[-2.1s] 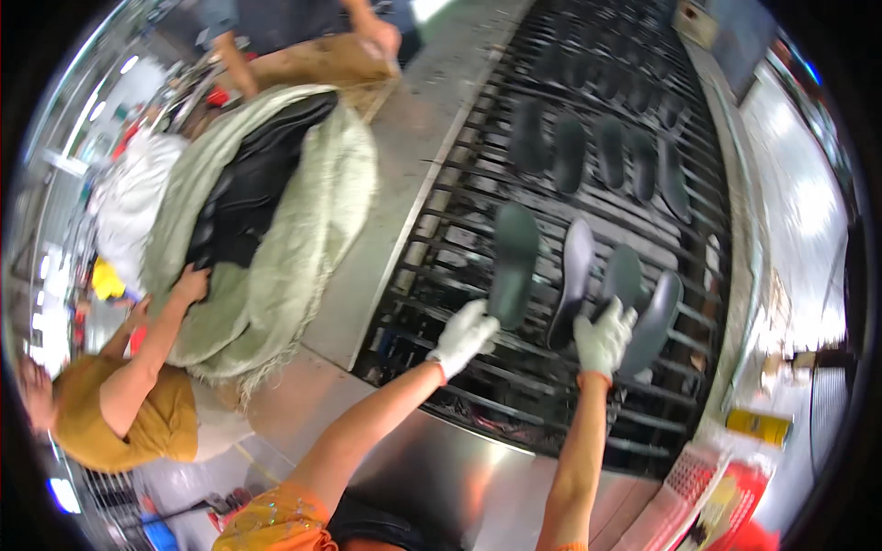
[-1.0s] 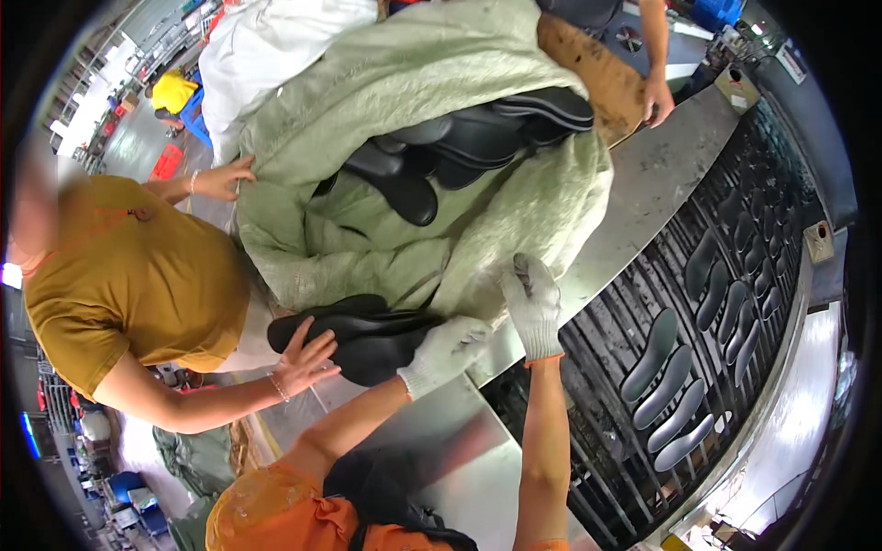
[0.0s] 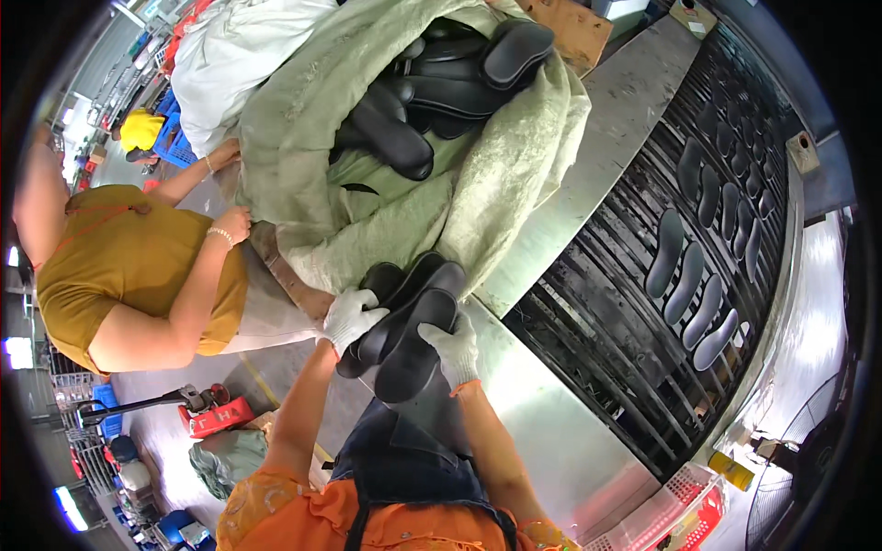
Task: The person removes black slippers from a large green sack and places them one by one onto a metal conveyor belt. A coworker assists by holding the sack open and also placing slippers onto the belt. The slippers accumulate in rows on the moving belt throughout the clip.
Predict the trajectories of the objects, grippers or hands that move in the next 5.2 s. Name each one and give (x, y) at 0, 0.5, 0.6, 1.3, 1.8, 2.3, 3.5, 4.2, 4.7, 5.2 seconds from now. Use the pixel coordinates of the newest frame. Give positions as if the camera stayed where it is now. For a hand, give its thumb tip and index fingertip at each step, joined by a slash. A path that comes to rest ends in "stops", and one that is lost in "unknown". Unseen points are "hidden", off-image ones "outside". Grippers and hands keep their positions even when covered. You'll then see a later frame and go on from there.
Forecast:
large green woven sack: (407, 158) (407, 158) (407, 158) (407, 158) (407, 158) (407, 158) (407, 158) (404, 105) (394, 120) (389, 99)
black slipper sole: (367, 314) (487, 352) (517, 363) (624, 347) (625, 323) (634, 311) (651, 264) stops
black slipper sole: (393, 311) (508, 359) (538, 367) (648, 357) (678, 280) stops
black slipper sole: (420, 311) (496, 354) (520, 358) (629, 360) (638, 357) (666, 357) (692, 324) stops
black slipper sole: (416, 346) (524, 397) (552, 405) (652, 401) (674, 406) (711, 344) stops
left hand: (384, 312)/(372, 305) (468, 355)/(461, 348) (497, 357)/(490, 349) (606, 328)/(605, 326) (610, 299)/(614, 298) (599, 306)/(611, 289) (506, 285)/(507, 274) (458, 230)/(462, 224) (461, 314)/(455, 300) (417, 196)/(402, 188)
right hand: (421, 328)/(438, 311) (505, 366)/(517, 344) (534, 372)/(541, 351) (644, 379)/(647, 373) (674, 388)/(684, 385) (631, 366)/(647, 351) (559, 388)/(570, 384) (511, 349)/(523, 333) (473, 201)/(492, 175) (458, 175)/(467, 171)

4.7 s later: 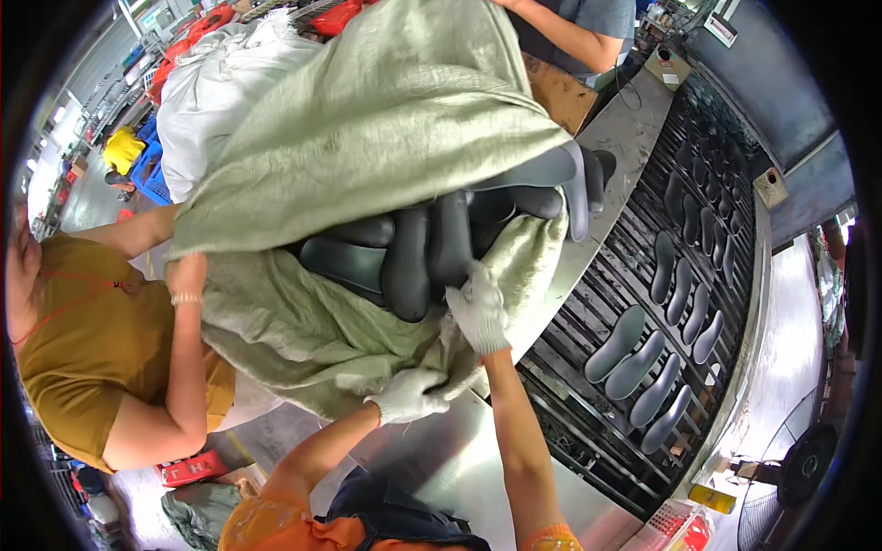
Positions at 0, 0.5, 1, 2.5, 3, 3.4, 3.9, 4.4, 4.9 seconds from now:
large green woven sack: (379, 207) (370, 170) (262, 68) stops
black slipper sole: hidden hidden hidden (430, 404) (475, 441) (560, 321) (571, 288) (600, 377) (583, 365)
black slipper sole: hidden hidden hidden (567, 286) (567, 286) (567, 286) (577, 288) (617, 380) (615, 390)
black slipper sole: hidden hidden hidden (514, 424) (555, 445) (611, 378) (614, 287) (661, 373) (647, 393)
black slipper sole: hidden hidden hidden (470, 435) (524, 460) (581, 390) (590, 292) (629, 380) (621, 399)
left hand: (442, 396)/(436, 382) (397, 279)/(381, 267) (429, 296)/(418, 272) (419, 431)/(424, 410) (450, 455)/(460, 436) (532, 319)/(527, 303) (545, 288)/(545, 269) (571, 383)/(579, 374) (562, 377)/(567, 364)
right hand: (455, 291)/(473, 264) (438, 259)/(446, 253) (478, 284)/(495, 259) (459, 464)/(474, 446) (512, 476)/(520, 468) (563, 412)/(573, 405) (576, 313)/(583, 307) (612, 404)/(623, 395) (606, 417)/(611, 414)

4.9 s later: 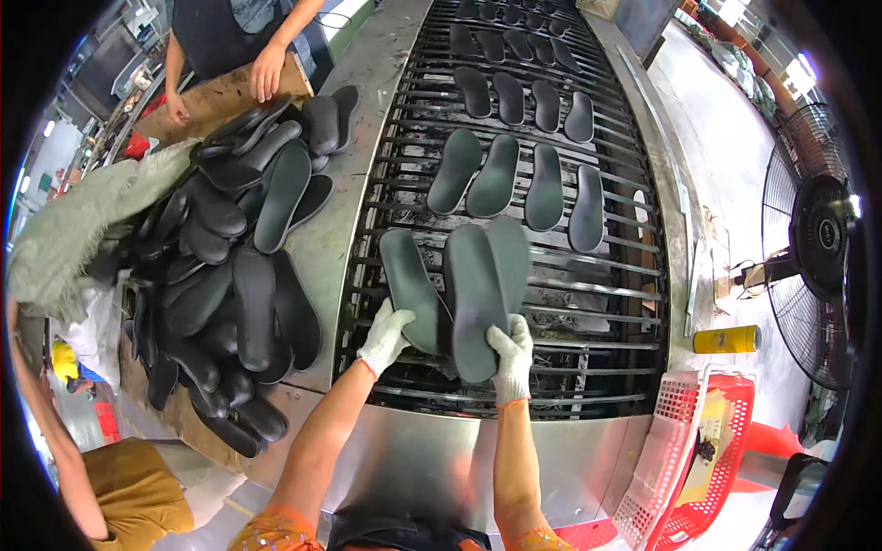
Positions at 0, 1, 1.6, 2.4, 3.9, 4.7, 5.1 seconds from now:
black slipper sole: (413, 291) (420, 168) stops
black slipper sole: (462, 296) (470, 164) stops
black slipper sole: (506, 275) (512, 178) stops
black slipper sole: (474, 303) (572, 283) (568, 190) stops
black slipper sole: (254, 309) (252, 301) (443, 349) (602, 268) stops
black slipper sole: hidden hidden hidden hidden (180, 410) (243, 449) (308, 429)
black slipper sole: hidden hidden hidden hidden (203, 406) (259, 440) (332, 430)
black slipper sole: hidden hidden hidden hidden (207, 396) (274, 435) (350, 431)
black slipper sole: hidden hidden hidden hidden (223, 388) (296, 430) (375, 433)
left hand: (412, 314)/(416, 296) (280, 330)/(255, 292) (411, 391)/(408, 347) (310, 395)/(300, 381) (237, 433)/(232, 405) (298, 462)/(287, 436) (352, 454)/(351, 421)
right hand: (491, 328)/(498, 320) (543, 334)/(553, 319) (412, 398)/(444, 346) (420, 349)/(426, 323) (267, 429)/(262, 398) (313, 445)/(313, 413) (379, 444)/(376, 413)

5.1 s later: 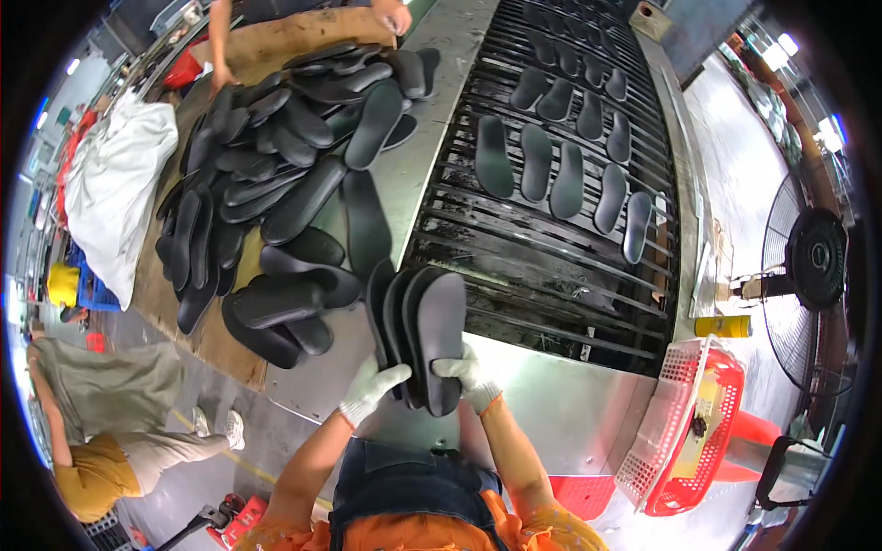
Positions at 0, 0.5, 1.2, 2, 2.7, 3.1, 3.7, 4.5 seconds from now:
black slipper sole: (384, 328) (500, 258) (501, 223) stops
black slipper sole: (404, 335) (525, 274) (553, 171) stops
black slipper sole: (420, 337) (549, 272) (580, 250) stops
black slipper sole: (441, 343) (564, 281) (605, 277) (609, 255) stops
black slipper sole: (367, 225) (367, 225) (357, 220) (455, 279) (634, 275) (641, 209) stops
left hand: (405, 371)/(404, 343) (482, 279)/(479, 271) (363, 259)/(340, 234) (437, 311)/(430, 286) (431, 338)/(426, 322) (359, 346)/(350, 331) (285, 346)/(255, 341) (275, 342)/(264, 331)
right hand: (432, 363)/(429, 337) (555, 288)/(556, 281) (574, 298)/(605, 284) (453, 329)/(464, 306) (612, 311)/(628, 302) (419, 315)/(421, 288) (302, 321)/(302, 294) (327, 305)/(332, 300)

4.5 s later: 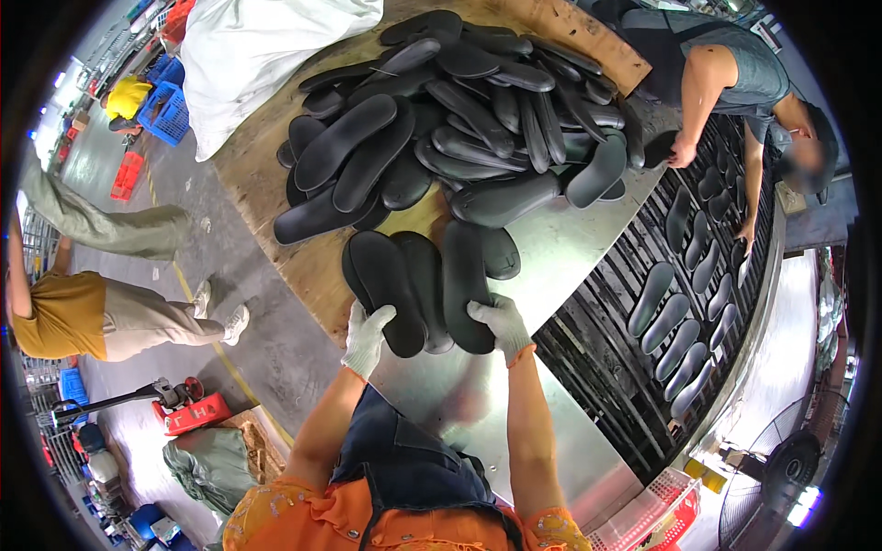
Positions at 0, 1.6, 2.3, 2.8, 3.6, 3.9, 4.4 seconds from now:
black slipper sole: (383, 292) (490, 350) (606, 345) (646, 277) stops
black slipper sole: (425, 289) (503, 360) (621, 353) (657, 307) stops
black slipper sole: hidden (507, 363) (615, 376) (632, 396) (662, 370) stops
black slipper sole: (466, 285) (522, 350) (628, 369) (644, 385) (660, 392) (675, 379) (675, 379)
black slipper sole: (506, 198) (506, 198) (506, 198) (506, 198) (508, 186) (575, 301) (675, 403)
left hand: (390, 309)/(376, 286) (483, 373)/(470, 329) (584, 350)/(584, 320) (554, 279)/(563, 254) (474, 191)/(477, 168) (535, 300)/(533, 283) (597, 380)/(597, 365)
right hand: (466, 304)/(466, 298) (505, 381)/(501, 341) (606, 374)/(612, 362) (628, 393)/(643, 395) (632, 403)/(657, 397) (626, 392)/(641, 386) (651, 418)/(663, 411)

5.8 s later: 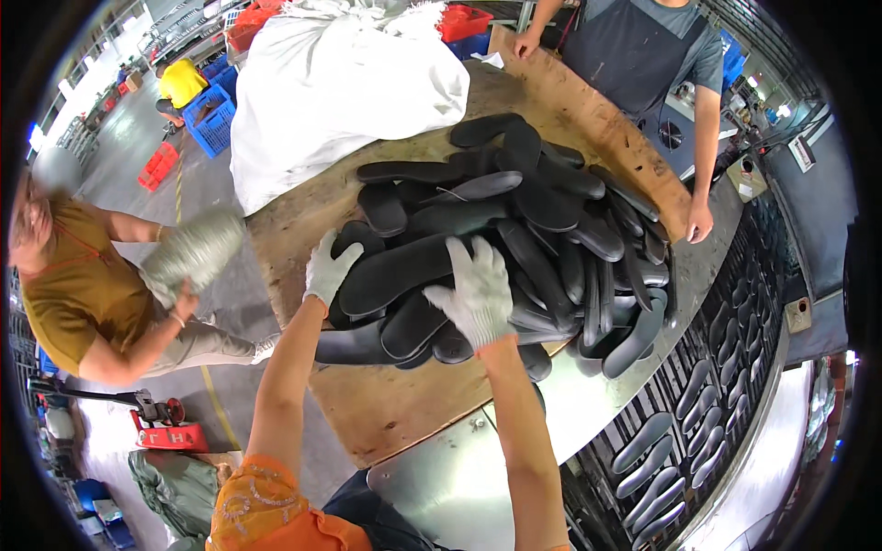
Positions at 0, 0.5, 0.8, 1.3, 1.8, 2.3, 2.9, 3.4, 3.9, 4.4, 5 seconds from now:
black slipper sole: (400, 273) (391, 310) (412, 364) (459, 419) (378, 379) (352, 440) (356, 446) (518, 465) (584, 475) (584, 465) (592, 461)
black slipper sole: (356, 251) (361, 264) (383, 310) (395, 377) (376, 374) (351, 428) (355, 429) (484, 473) (604, 482) stops
black slipper sole: hidden hidden hidden hidden (468, 416) (468, 416) (463, 439) (539, 507) (620, 503) (632, 509) (632, 509)
black slipper sole: hidden hidden hidden hidden (458, 456) (453, 465) (464, 473) (530, 503) (599, 511) (606, 516) (622, 521)
black slipper sole: (418, 320) (418, 320) (456, 413) (477, 490) (495, 501) (479, 506) (493, 507) (583, 550) (638, 545) (645, 545) (650, 541)
left hand: (357, 249)/(328, 230) (364, 281)/(348, 270) (384, 324)/(376, 314) (394, 379)/(383, 367) (372, 380)/(357, 365) (342, 435)/(340, 416) (344, 440)/(346, 426) (496, 483)/(493, 467) (579, 479)/(581, 467) (577, 470)/(580, 456) (570, 470)/(572, 452)
right hand: (434, 294)/(455, 245) (428, 312)/(441, 278) (450, 366)/(459, 334) (493, 452)/(511, 435) (501, 481)/(513, 458) (471, 504)/(484, 471) (463, 511)/(470, 488) (516, 533)/(529, 515) (596, 524)/(600, 517) (609, 532)/(610, 526) (630, 541)/(626, 543)

